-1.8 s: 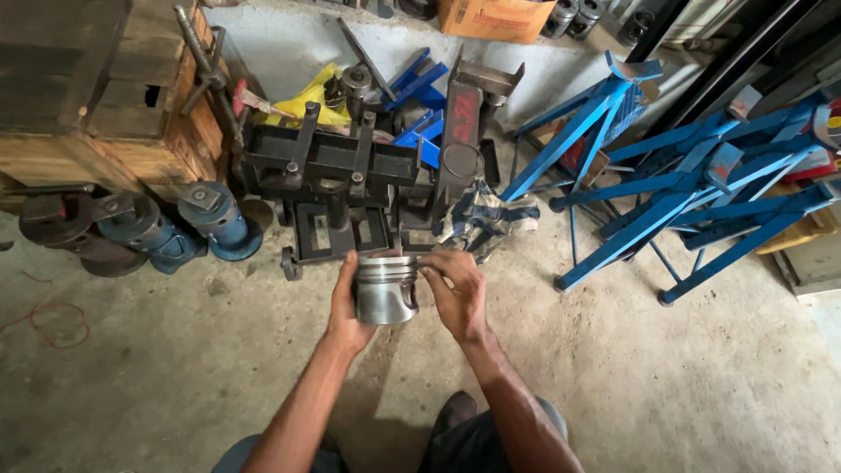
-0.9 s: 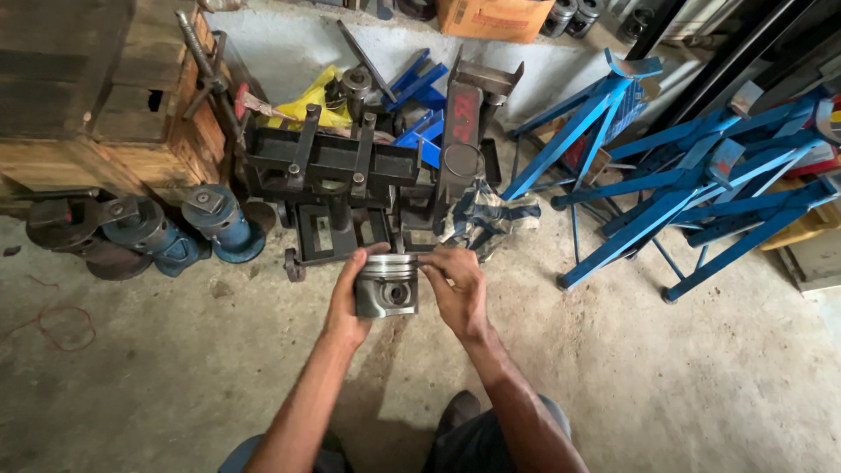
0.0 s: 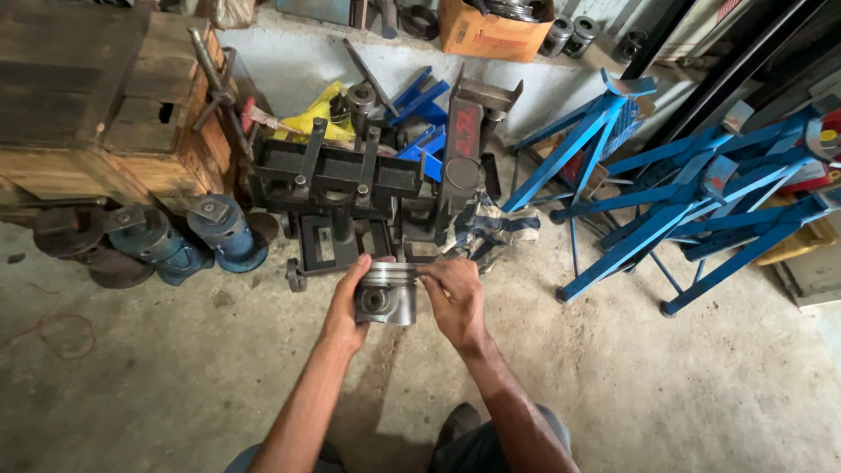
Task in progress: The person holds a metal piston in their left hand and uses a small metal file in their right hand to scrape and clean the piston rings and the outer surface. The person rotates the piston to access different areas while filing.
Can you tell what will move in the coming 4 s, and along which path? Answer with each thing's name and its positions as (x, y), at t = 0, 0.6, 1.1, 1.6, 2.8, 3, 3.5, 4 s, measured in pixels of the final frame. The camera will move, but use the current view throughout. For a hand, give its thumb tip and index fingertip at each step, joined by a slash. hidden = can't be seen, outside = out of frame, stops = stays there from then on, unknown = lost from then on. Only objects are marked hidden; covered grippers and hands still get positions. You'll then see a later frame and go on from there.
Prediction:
small flat brownish file: (418, 271) (444, 270) (427, 281) (417, 279) hidden hidden (424, 267) (414, 278)
left hand: (363, 259)/(389, 263) (330, 253)/(386, 244) (344, 255)/(385, 249) (355, 264)/(377, 248) (383, 281)/(368, 241) (392, 285)/(367, 242) (413, 306)/(372, 248) (409, 300)/(363, 246)
right hand: (426, 279)/(423, 272) (452, 258)/(447, 253) (437, 272)/(433, 266) (419, 281)/(418, 276) (429, 276)/(429, 267) (432, 277)/(430, 269) (438, 276)/(429, 268) (426, 285)/(416, 280)

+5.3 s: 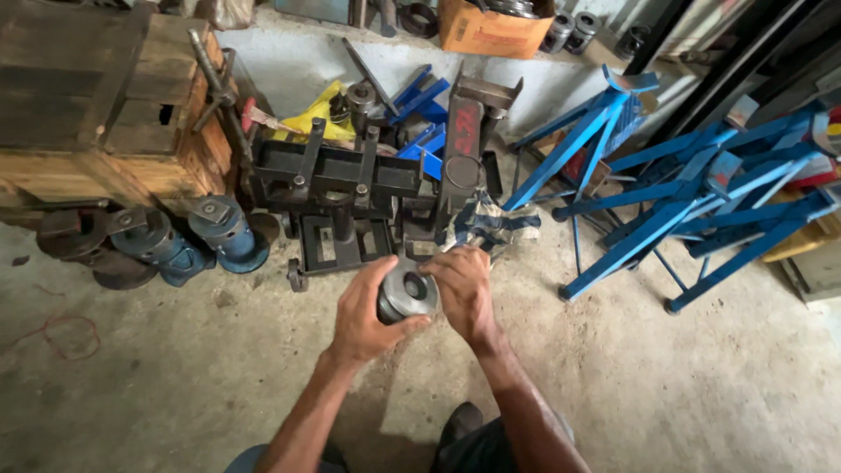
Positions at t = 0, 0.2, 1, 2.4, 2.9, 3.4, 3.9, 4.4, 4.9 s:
silver metal piston: (407, 292) (396, 282) (373, 268) (406, 282) (400, 287) (397, 290) stops
small flat brownish file: (421, 270) (422, 269) (434, 275) (463, 261) (421, 265) (401, 280) hidden hidden hidden
left hand: (429, 324)/(392, 259) (422, 311)/(383, 248) (400, 289)/(345, 242) (368, 268)/(400, 263) (367, 267)/(390, 258) (372, 274)/(385, 266) (376, 277)/(388, 270) stops
right hand: (433, 273)/(423, 267) (433, 279)/(421, 272) (440, 271)/(432, 263) (474, 251)/(467, 242) (429, 275)/(419, 261) (413, 286)/(397, 278) (420, 274)/(404, 267) (414, 283)/(399, 280) (413, 280)/(396, 271)

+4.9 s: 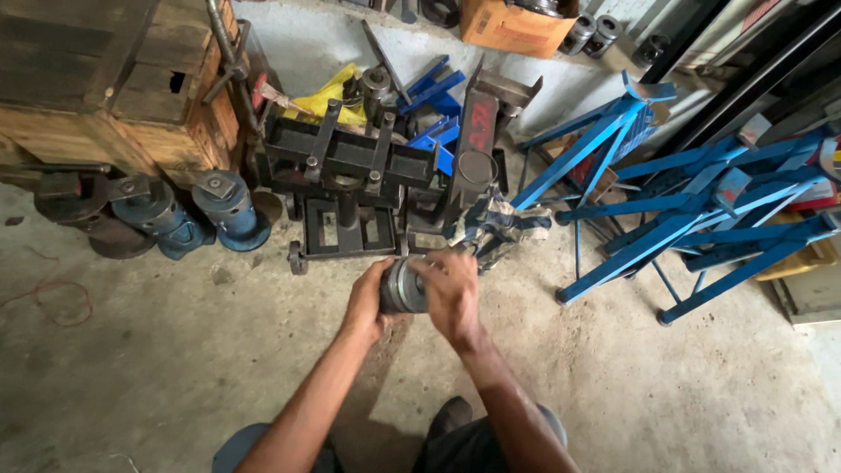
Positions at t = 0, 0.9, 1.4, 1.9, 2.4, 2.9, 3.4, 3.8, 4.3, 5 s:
silver metal piston: (405, 285) (405, 285) (402, 283) (389, 266) (394, 270) (400, 276) (402, 277) (403, 283) (396, 271) (385, 261)
small flat brownish file: hidden hidden hidden (398, 283) (398, 281) (399, 279) (401, 277) (405, 269) (403, 280) (417, 271)
left hand: (387, 260)/(400, 263) (385, 260)/(398, 262) (382, 260)/(396, 262) (362, 249)/(380, 248) (368, 250)/(387, 253) (377, 255)/(394, 260) (379, 256)/(399, 260) (385, 259)/(402, 265) (369, 250)/(390, 253) (353, 248)/(372, 244)
right hand: (426, 271)/(411, 261) (431, 271)/(416, 259) (427, 272)/(409, 261) (410, 294)/(394, 282) (411, 293)/(395, 282) (412, 292)/(396, 280) (415, 285)/(398, 279) (420, 283)/(404, 272) (412, 291)/(397, 282) (425, 280)/(413, 270)

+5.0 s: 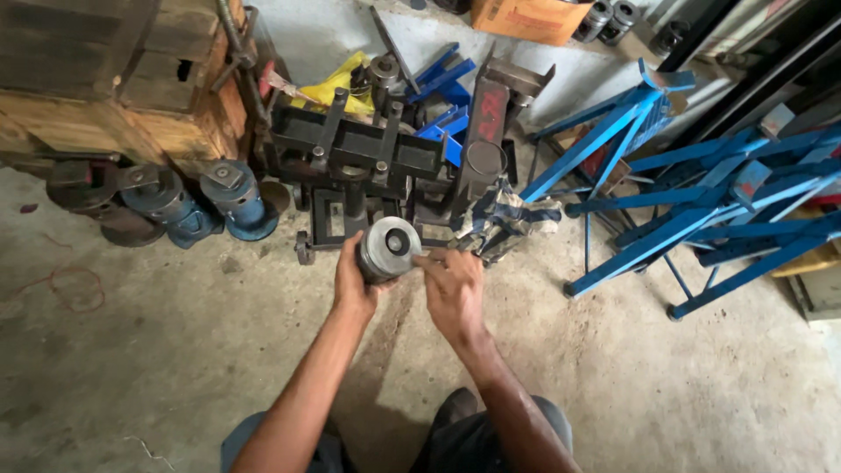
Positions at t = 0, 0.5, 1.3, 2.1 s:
small flat brownish file: (420, 260) (405, 270) (397, 269) (431, 241)
left hand: (355, 236)/(375, 232) (346, 232)/(360, 216) (342, 232)/(349, 209) (355, 235)/(368, 216)
right hand: (428, 270)/(416, 259) (413, 286)/(402, 277) (405, 286)/(394, 272) (436, 253)/(427, 240)

